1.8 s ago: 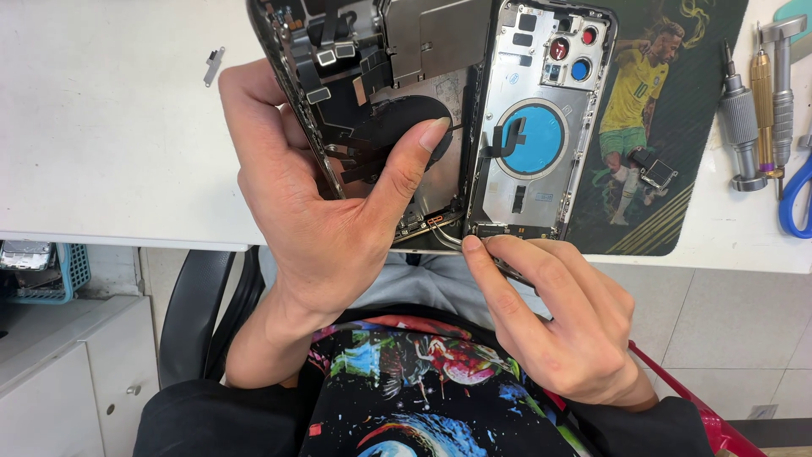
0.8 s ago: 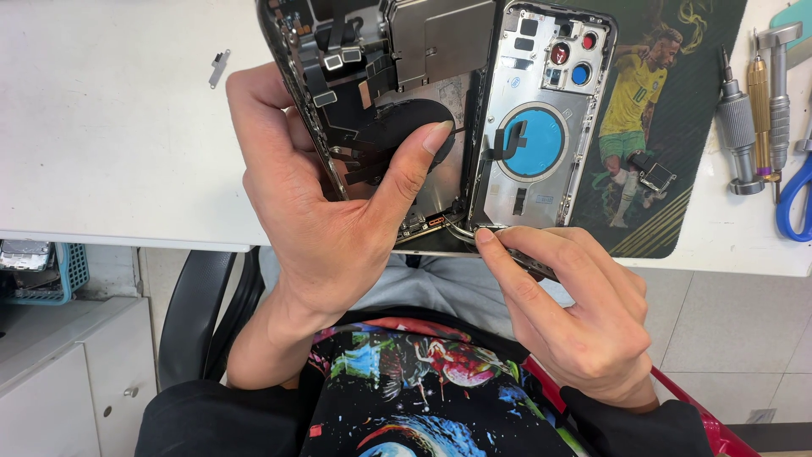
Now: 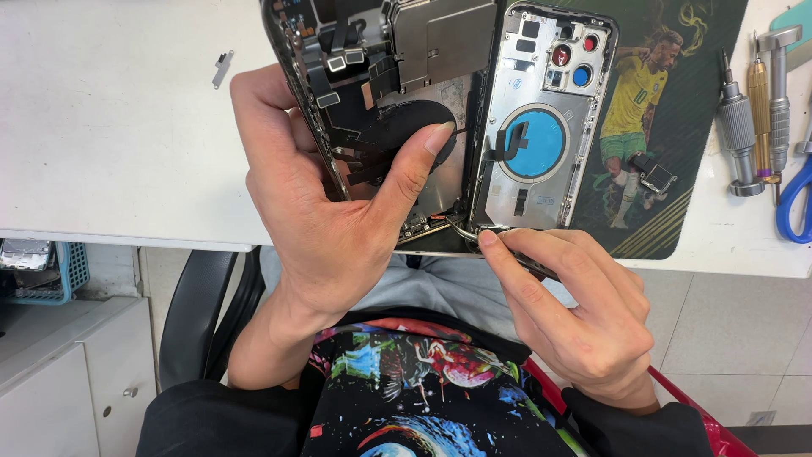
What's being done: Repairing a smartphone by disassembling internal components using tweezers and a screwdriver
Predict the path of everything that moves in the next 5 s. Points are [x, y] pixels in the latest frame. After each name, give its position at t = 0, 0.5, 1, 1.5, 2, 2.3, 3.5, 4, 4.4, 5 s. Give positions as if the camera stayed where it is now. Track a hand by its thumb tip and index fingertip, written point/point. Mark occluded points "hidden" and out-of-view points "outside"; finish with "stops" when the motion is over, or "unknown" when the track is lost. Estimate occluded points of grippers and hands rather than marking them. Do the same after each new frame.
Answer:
purple phone housing with black charging coil: [395, 104] [394, 103] [392, 94] [391, 93] [390, 97] [268, 84] [208, 127] stops
curved metal tweezers: [524, 260] [519, 262] [507, 267] [504, 266] [466, 244] [609, 279] [606, 294] [611, 293] [619, 291] [633, 274]
tiny orange speaker mesh: [438, 222] [438, 222] [438, 222] [437, 216] [445, 222] [542, 222] [547, 248] [546, 248] [546, 248] hidden
left hand: [440, 132]/[331, 87] [441, 127]/[331, 84] [433, 109]/[329, 74] [430, 106]/[328, 69] [436, 120]/[328, 77] [324, 113]/[170, 58] [248, 147]/[194, 124] [544, 233]/[534, 243] [547, 237]/[527, 246] [540, 226]/[526, 244]
right hand: [506, 238]/[486, 236] [506, 240]/[481, 238] [497, 249]/[476, 240] [495, 253]/[475, 240] [499, 259]/[484, 247] [605, 243]/[573, 256] [597, 284]/[578, 270] [597, 277]/[576, 269] [603, 276]/[580, 270] [614, 255]/[588, 261]

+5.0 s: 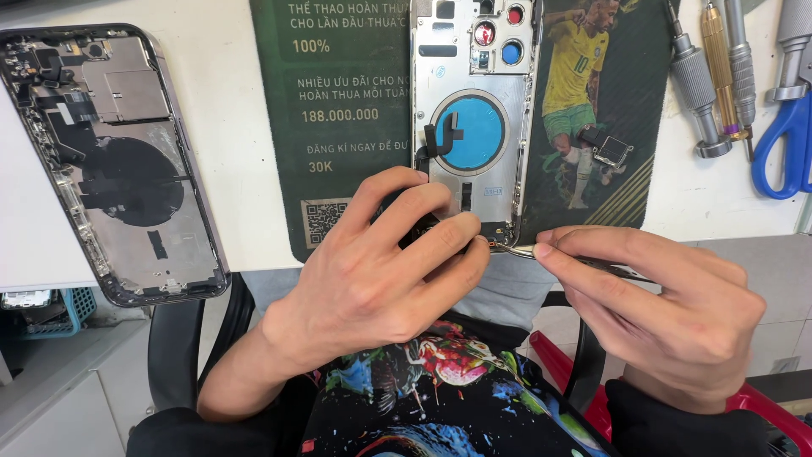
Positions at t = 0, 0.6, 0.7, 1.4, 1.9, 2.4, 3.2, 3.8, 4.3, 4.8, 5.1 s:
curved metal tweezers: [586, 263] [584, 265] [584, 265] [586, 263] [603, 252] [593, 254] [593, 250] [585, 250] stops
left hand: [471, 227]/[464, 246] [468, 221]/[463, 246] [470, 224]/[466, 244] [466, 216]/[475, 241] [468, 212]/[474, 242] [467, 210]/[470, 242] [472, 212]/[471, 243] stops
right hand: [567, 243]/[539, 252] [565, 254]/[537, 256] [564, 254]/[538, 256] [561, 255]/[537, 254] [572, 237]/[554, 240] [576, 253]/[554, 251] [568, 248]/[554, 246] [563, 253]/[558, 248] [562, 250]/[560, 248] [573, 241]/[557, 244] [585, 236]/[554, 243]

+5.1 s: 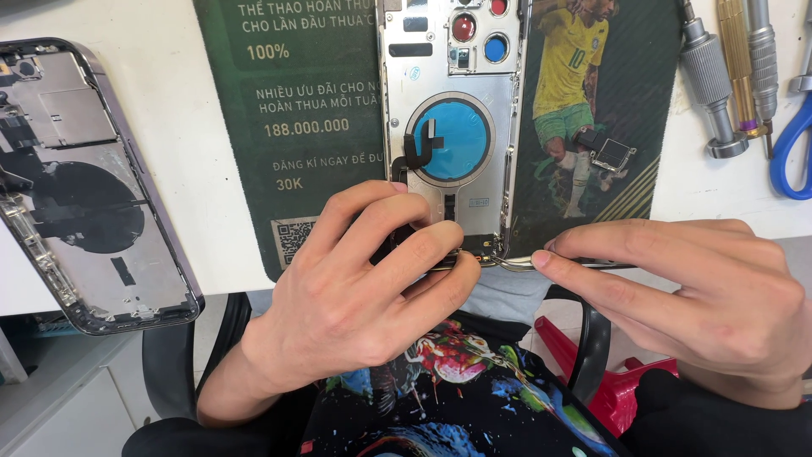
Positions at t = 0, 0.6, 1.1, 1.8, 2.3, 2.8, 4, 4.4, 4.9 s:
right hand: [579, 255]/[546, 261] [569, 254]/[547, 259] [576, 261]/[549, 264] [550, 266]/[552, 267] stops

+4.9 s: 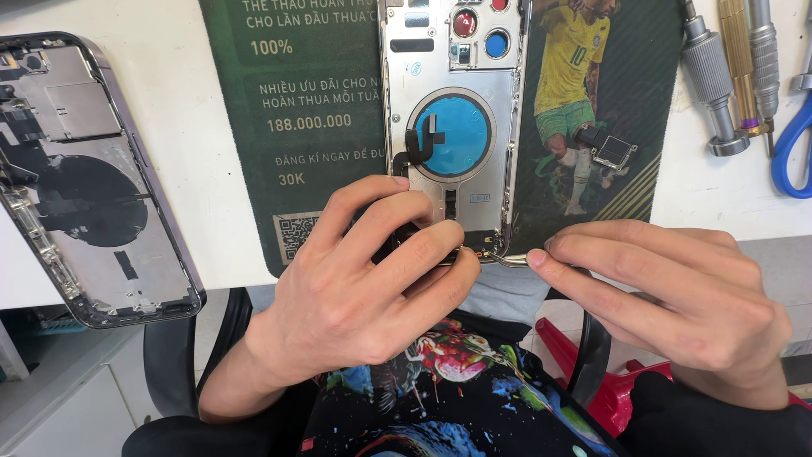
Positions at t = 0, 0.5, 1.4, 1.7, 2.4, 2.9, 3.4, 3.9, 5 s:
curved metal tweezers: [574, 265] [574, 264] [573, 265] [574, 267] [600, 240] [581, 250] [531, 300] [526, 294] [532, 298]
left hand: [458, 238]/[455, 262] [457, 239]/[456, 262] [459, 239]/[461, 257] [466, 240]/[471, 253] [462, 242]/[470, 257] [458, 240]/[467, 252] [475, 254]/[456, 252] [475, 249]/[451, 254] [462, 251]/[451, 264]
right hand: [548, 262]/[546, 262] [542, 260]/[540, 258] [549, 261]/[545, 260] [542, 264]/[551, 267] [560, 234]/[563, 238] [556, 241]/[558, 241] [517, 292]/[497, 256] [499, 282]/[505, 251] [496, 275]/[499, 252]

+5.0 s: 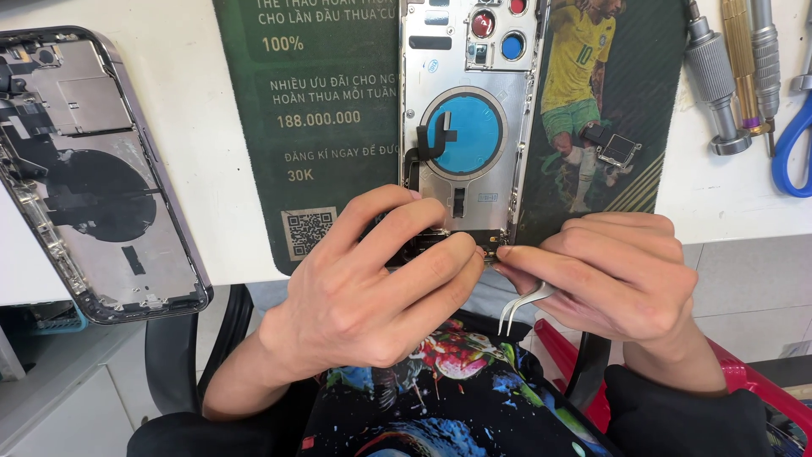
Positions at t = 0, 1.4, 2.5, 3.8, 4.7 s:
purple phone housing with black charging coil: [89, 175] [96, 204] [187, 223] outside [32, 158]
curved metal tweezers: [539, 293] [592, 251] [597, 253] [585, 235] [533, 296]
left hand: [472, 245]/[460, 259] [81, 247]/[72, 272] [177, 305]/[107, 276] outside/[37, 283] outside/[13, 228]
right hand: [503, 271]/[506, 248] [556, 211]/[554, 211] [558, 210]/[556, 212] [563, 231]/[568, 201] [496, 263]/[503, 253]

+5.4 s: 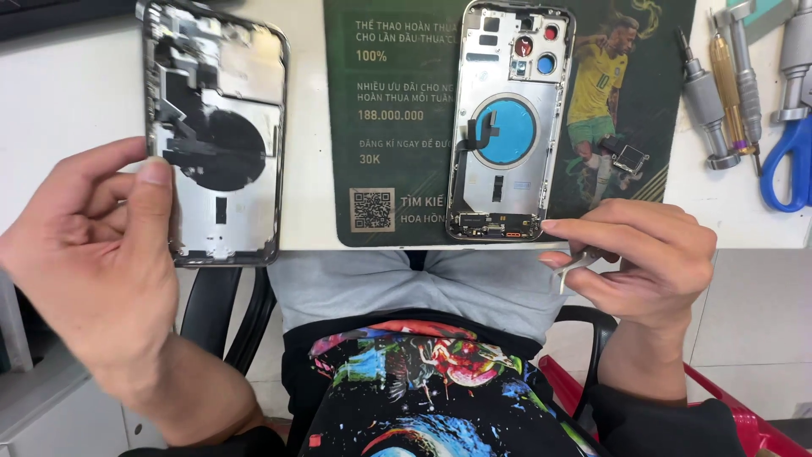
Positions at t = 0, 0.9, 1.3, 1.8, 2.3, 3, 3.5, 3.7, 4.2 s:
purple phone housing with black charging coil: [216, 137] [130, 144] stops
curved metal tweezers: [584, 260] [578, 263] [553, 246] [551, 241] [549, 234] stops
small black and silver speaker module: [628, 156] [548, 232] [519, 227] [515, 223] stops
right hand: [543, 233]/[554, 224] [547, 237]/[561, 208] [528, 237]/[522, 208] [542, 223]/[520, 205] [548, 206]/[517, 205] [539, 210]/[527, 206] [543, 208]/[526, 206] [533, 213]/[528, 207] [543, 209]/[529, 208]

